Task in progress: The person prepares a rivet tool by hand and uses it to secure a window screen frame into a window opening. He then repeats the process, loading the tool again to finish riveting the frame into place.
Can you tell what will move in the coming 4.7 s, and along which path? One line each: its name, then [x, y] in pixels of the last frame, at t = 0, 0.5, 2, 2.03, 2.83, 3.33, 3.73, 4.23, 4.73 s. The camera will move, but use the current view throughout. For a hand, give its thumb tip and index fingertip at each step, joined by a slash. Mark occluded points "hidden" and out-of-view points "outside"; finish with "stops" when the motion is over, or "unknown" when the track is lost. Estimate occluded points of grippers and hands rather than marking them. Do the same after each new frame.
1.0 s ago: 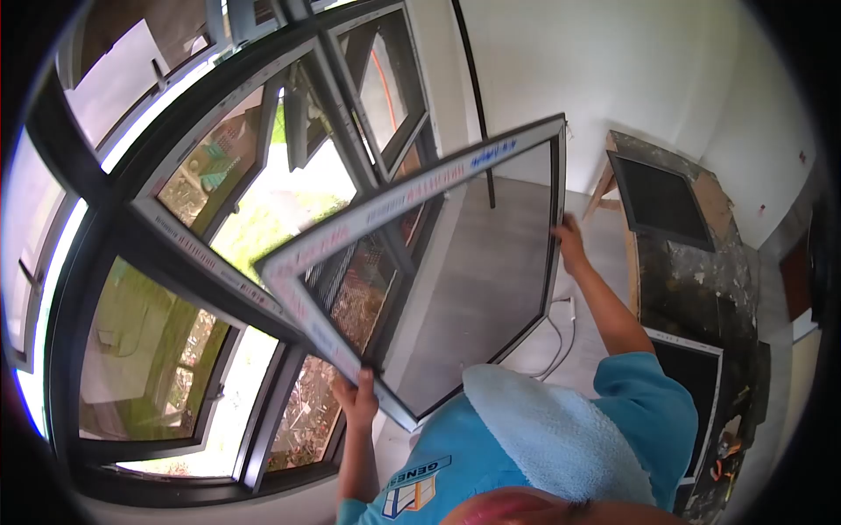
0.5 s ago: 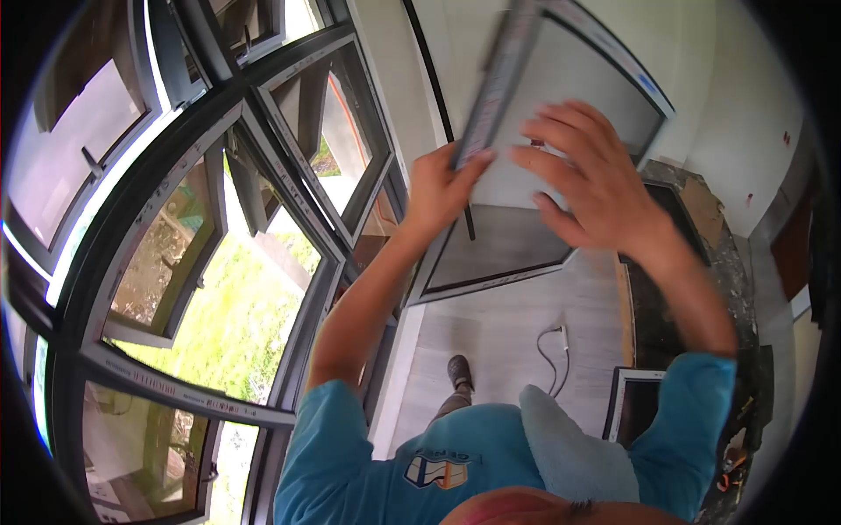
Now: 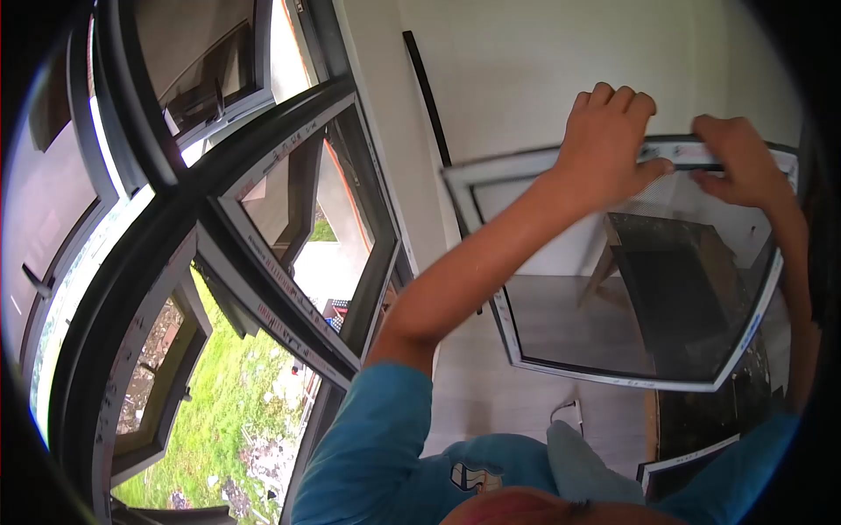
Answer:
aluminum-framed mesh window screen: [624, 269] [542, 57] [279, 16] [280, 16] [262, 35] [240, 73] [237, 61] [267, 34] [268, 26]
left hand: [668, 175]/[645, 138] [506, 150]/[436, 101] [176, 57]/[134, 61] [177, 57]/[135, 60] [147, 88]/[114, 95] [173, 65]/[154, 59] [167, 72]/[141, 56] [162, 74]/[136, 57] [150, 69]/[118, 68]
right hand: [709, 176]/[709, 139] [704, 53]/[701, 49] [333, 9]/[334, 10] [333, 9]/[333, 10] [322, 8]/[326, 4] [319, 7]/outside [322, 6]/[322, 4] [327, 21]/[332, 9] [338, 27]/[341, 9]

